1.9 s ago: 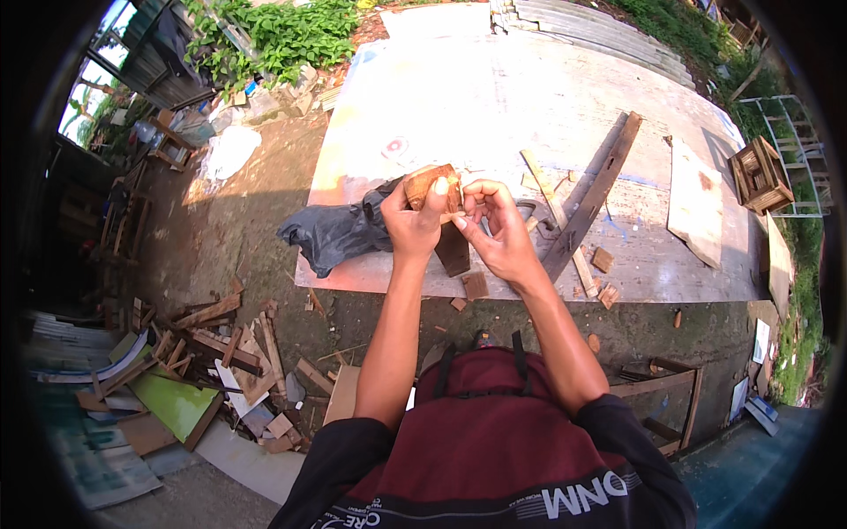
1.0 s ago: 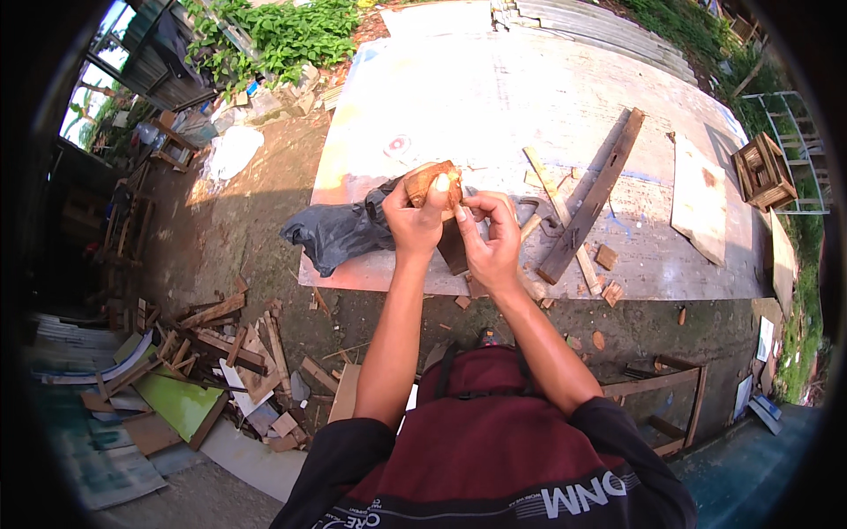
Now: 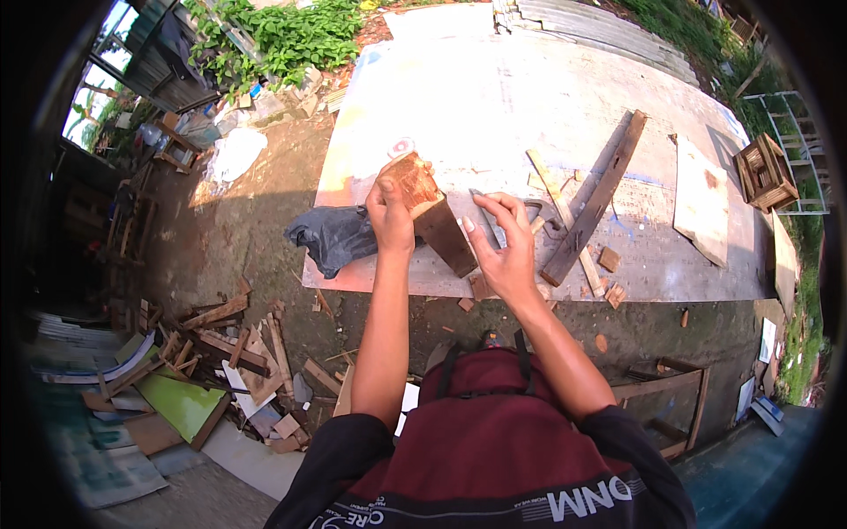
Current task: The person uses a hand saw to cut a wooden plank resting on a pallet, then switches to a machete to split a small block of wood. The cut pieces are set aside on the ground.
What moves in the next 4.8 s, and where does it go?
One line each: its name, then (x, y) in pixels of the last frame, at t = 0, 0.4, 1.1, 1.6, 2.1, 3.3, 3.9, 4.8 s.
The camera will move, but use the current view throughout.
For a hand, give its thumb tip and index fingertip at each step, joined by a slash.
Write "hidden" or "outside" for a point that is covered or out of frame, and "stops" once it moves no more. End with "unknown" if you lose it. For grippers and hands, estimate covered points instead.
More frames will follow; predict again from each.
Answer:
thick brown wooden beam with a notched end: (431, 214) (444, 215) (389, 232) (386, 222) (406, 234) (409, 243) stops
machete with a wooden handle: (495, 235) (495, 235) (503, 244) (480, 212) (407, 206) (402, 231) (393, 240) (439, 202)
left hand: (378, 175)/(406, 158) (401, 185)/(438, 164) (316, 209)/(345, 182) (335, 204)/(346, 184) (377, 223)/(383, 198) (382, 237)/(385, 213) (371, 235)/(373, 212) (369, 244)/(369, 221)
right hand: (471, 222)/(480, 197) (457, 216)/(468, 209) (508, 268)/(527, 253) (476, 265)/(490, 273) (393, 309)/(417, 299) (406, 313)/(422, 314) (397, 319)/(417, 321) (398, 330)/(417, 333)

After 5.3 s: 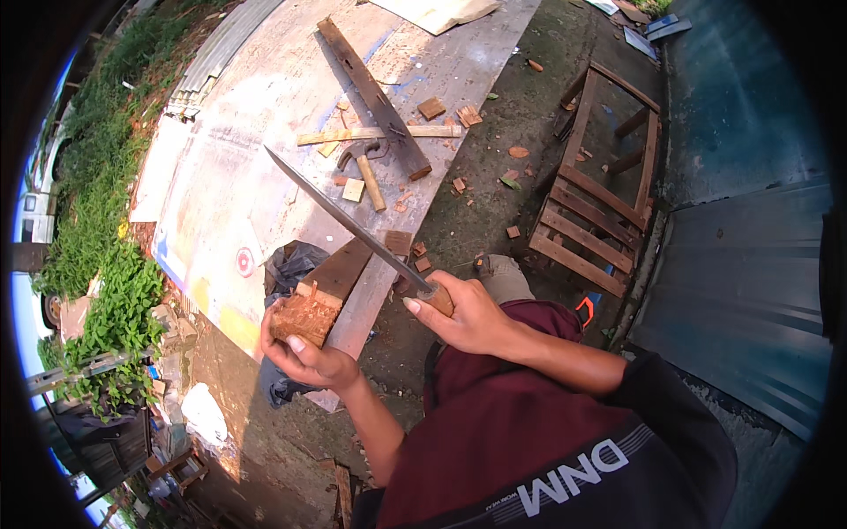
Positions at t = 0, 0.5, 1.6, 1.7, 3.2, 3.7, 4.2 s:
thick brown wooden beam with a notched end: (324, 288) (459, 251) (614, 209) (611, 206) (586, 296) stops
machete with a wooden handle: (360, 233) (555, 216) (621, 257) (620, 255) (594, 296) (593, 290) (589, 288)
left hand: (289, 335)/(269, 306) (440, 261)/(420, 218) (614, 182)/(631, 179) (613, 180)/(631, 177) (576, 295)/(581, 284) (578, 294)/(579, 286) (571, 295)/(571, 288)
right hand: (415, 308)/(425, 295) (560, 282)/(562, 297) (602, 286)/(597, 290) (600, 284)/(595, 287) (561, 324)/(568, 321) (563, 316)/(568, 314) (559, 317)/(564, 313)

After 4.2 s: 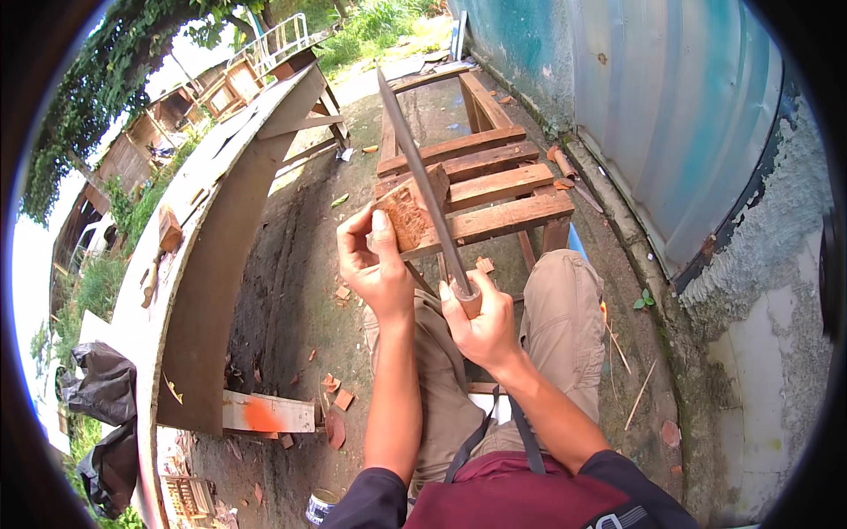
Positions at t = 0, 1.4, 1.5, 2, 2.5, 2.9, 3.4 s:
thick brown wooden beam with a notched end: (413, 202) (401, 209) (396, 210) (398, 207) (399, 206) (397, 206) (395, 213)
machete with a wooden handle: (426, 192) (392, 209) (386, 210) (426, 213) (408, 226) (410, 212) (388, 224)
left hand: (378, 217)/(373, 210) (354, 222)/(352, 216) (345, 224)/(344, 218) (347, 219)/(348, 207) (349, 217)/(347, 204) (351, 220)/(353, 210) (341, 225)/(346, 219)
right hand: (442, 295)/(453, 285) (426, 298)/(439, 296) (430, 301)/(442, 301) (440, 315)/(449, 311) (445, 316)/(453, 312) (436, 316)/(447, 312) (439, 315)/(444, 310)

